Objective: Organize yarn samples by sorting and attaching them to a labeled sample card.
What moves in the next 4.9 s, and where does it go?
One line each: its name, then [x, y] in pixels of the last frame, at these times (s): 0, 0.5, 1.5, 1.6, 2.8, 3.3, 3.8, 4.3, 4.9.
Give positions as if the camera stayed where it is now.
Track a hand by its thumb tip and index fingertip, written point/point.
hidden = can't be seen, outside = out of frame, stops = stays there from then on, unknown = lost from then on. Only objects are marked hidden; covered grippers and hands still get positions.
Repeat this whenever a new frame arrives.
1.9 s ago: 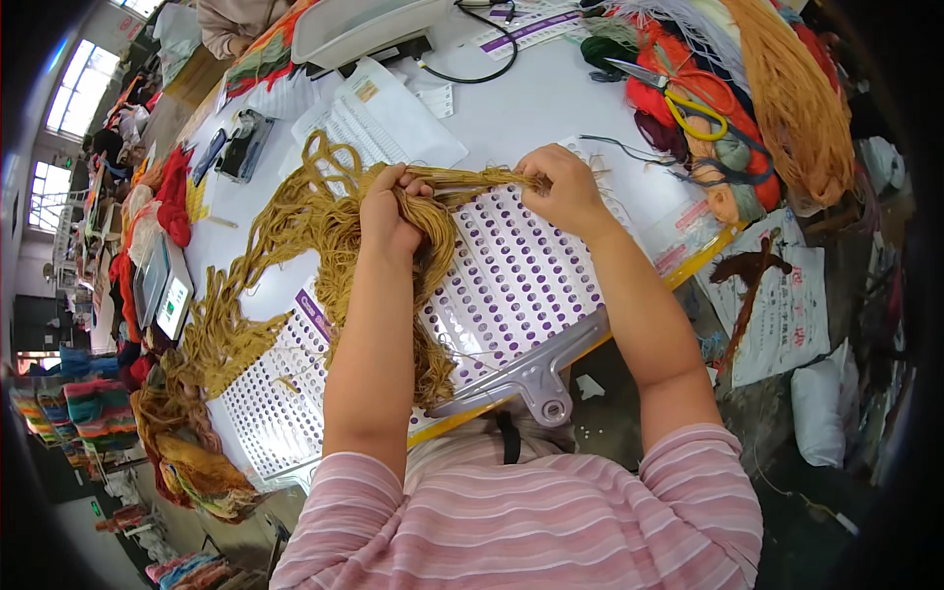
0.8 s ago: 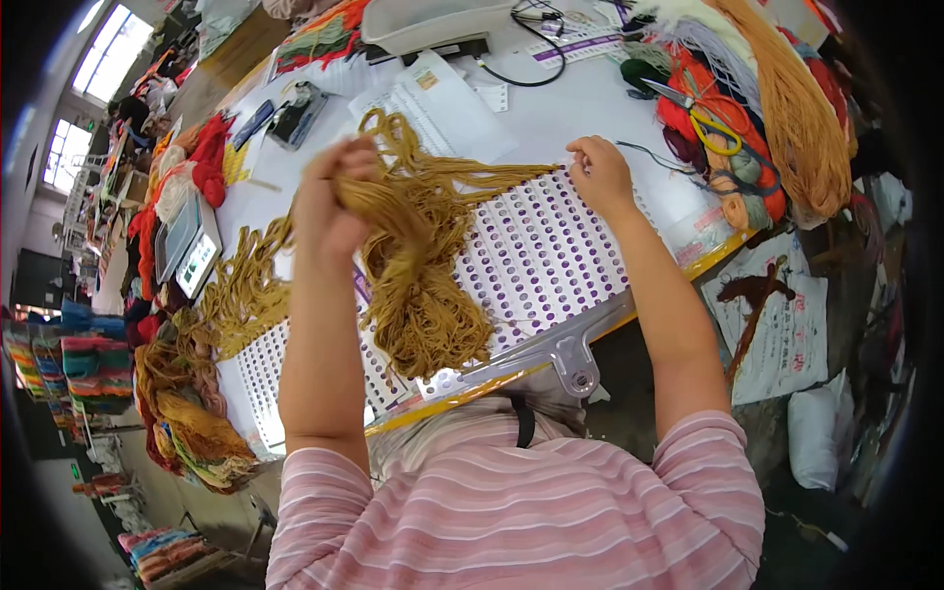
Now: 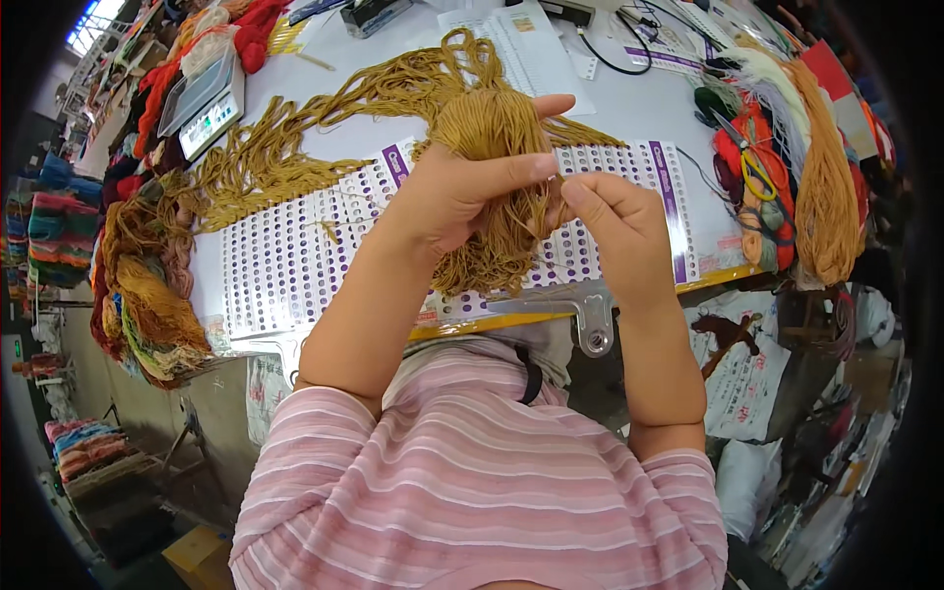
mustard yarn skein: [490, 162] [474, 170] [466, 174] [465, 174] [421, 157] [409, 139] [513, 140] [521, 131] [534, 124]
thin mustard yarn strand: hidden hidden [543, 181] [542, 181] [759, 213] [725, 207] [701, 204] [691, 187] [639, 142]
left hand: [547, 164]/[553, 107] [536, 173]/[539, 112] [521, 179]/[534, 111] [520, 178]/[534, 110] [300, 84]/[303, 94] [282, 34]/[305, 20] [627, 143]/[627, 147] [638, 144]/[639, 146] [579, 75]/[583, 81]
right hand: [567, 189]/[548, 197] [560, 197]/[540, 204] [562, 207]/[547, 208] [561, 206]/[547, 208] [815, 216]/[805, 210] [877, 306]/[874, 290] [644, 146]/[642, 148] [645, 151]/[642, 147] [649, 151]/[654, 145]

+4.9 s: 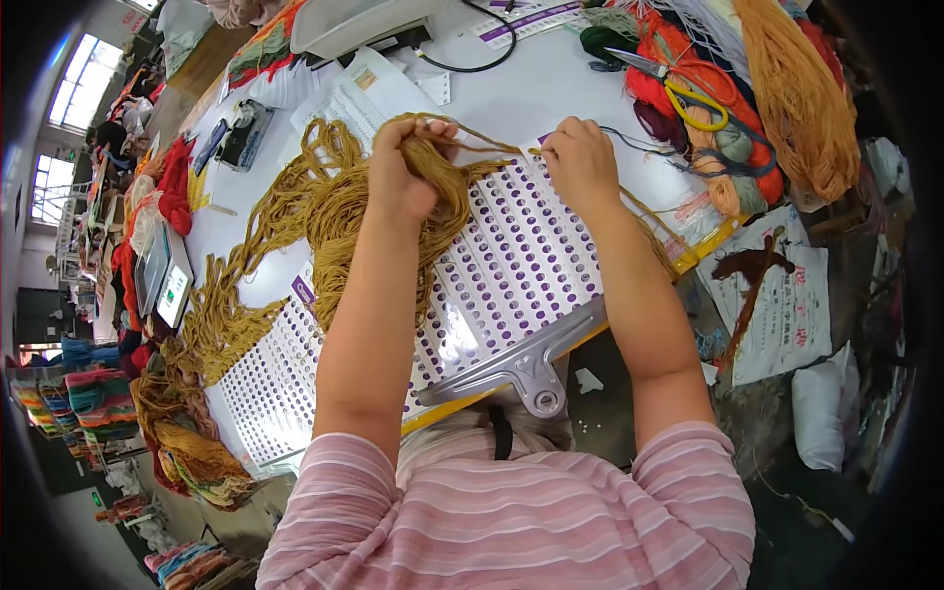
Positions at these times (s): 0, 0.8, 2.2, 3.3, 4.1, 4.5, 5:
mustard yarn skein: [391, 206] [406, 207] [323, 235] [218, 583] [256, 516] [248, 561] [300, 560]
thin mustard yarn strand: [524, 150] [538, 156] [474, 158] hidden hidden hidden hidden
left hand: [413, 122]/[419, 127] [521, 142]/[511, 147] [202, 162]/[204, 164] [169, 563]/[127, 516] [224, 521]/[218, 507] outside/[217, 588] [270, 585]/[260, 577]
right hand: [548, 149]/[551, 137] [538, 162]/[540, 153] [544, 157]/[542, 142] [136, 579]/[117, 548] [253, 521]/[204, 487] [249, 550]/[221, 535] [282, 496]/[264, 482]

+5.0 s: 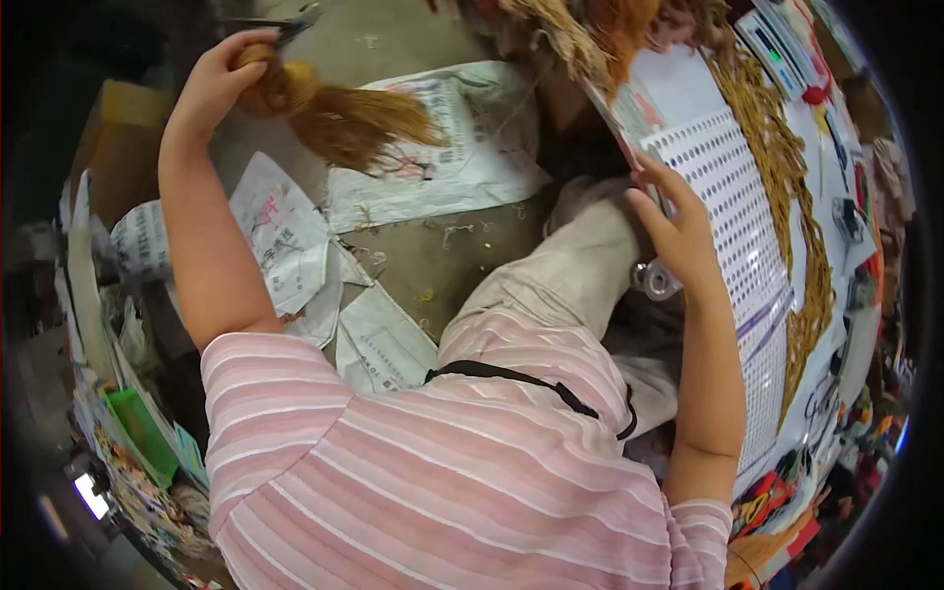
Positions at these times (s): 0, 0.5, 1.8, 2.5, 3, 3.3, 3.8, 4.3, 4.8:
mustard yarn skein: [332, 115] [385, 117] [590, 193] stops
white and purple sample card strip: [760, 314] [760, 314] [743, 304] [747, 305] [740, 314] [742, 316] [733, 306] [737, 304] [743, 301]
left hand: [263, 65]/[277, 39] [406, 96]/[409, 92] [734, 303]/[750, 290] [741, 295]/[760, 280] [741, 290]/[757, 285] [740, 290]/[756, 284] [736, 282]/[758, 277] [733, 283]/[755, 281] [742, 281]/[764, 274]
right hand: [630, 198]/[640, 156] [702, 308]/[722, 287] [704, 356]/[730, 352] [710, 340]/[731, 329] [721, 349]/[735, 343] [727, 345]/[742, 337] [720, 346]/[729, 342] [704, 346]/[714, 337] [706, 345]/[715, 335]

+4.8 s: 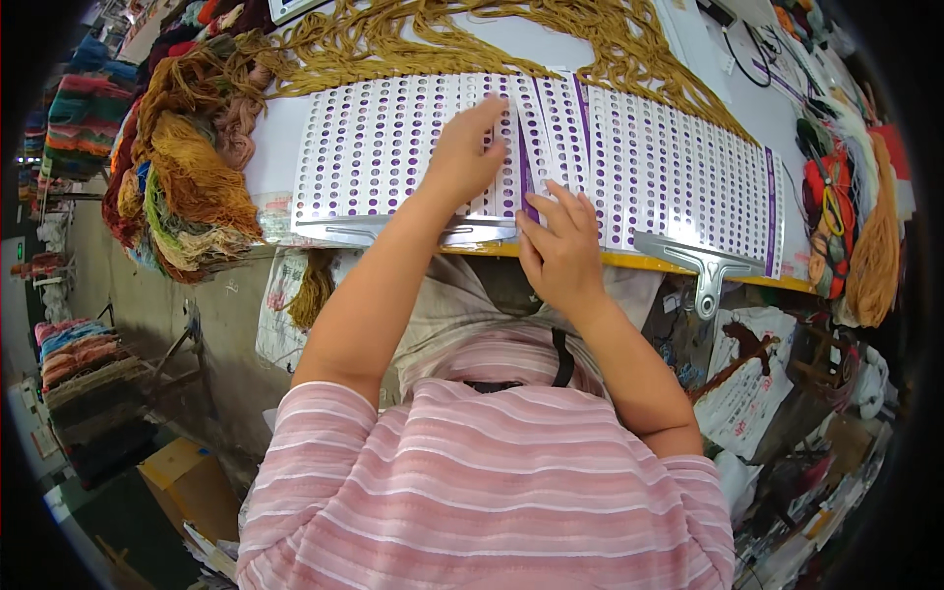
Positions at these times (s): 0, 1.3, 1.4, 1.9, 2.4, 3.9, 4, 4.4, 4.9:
white and purple sample card strip: [521, 152] [526, 166] [525, 167] [546, 165] [535, 165] [543, 159] stops
left hand: [497, 143]/[506, 106] [529, 137]/[532, 109] [528, 137]/[532, 106] [554, 143]/[550, 107] [548, 145]/[562, 117] [239, 143]/[262, 110] [229, 237]/[248, 201] [174, 223]/[179, 157] unknown
right hand: [530, 236]/[526, 218] [558, 243]/[557, 227] [552, 244]/[552, 227] [569, 249]/[573, 223] [555, 248]/[559, 225] [522, 134]/[538, 95] [526, 132]/[541, 88] [747, 159]/[767, 145] [837, 264]/[852, 266]

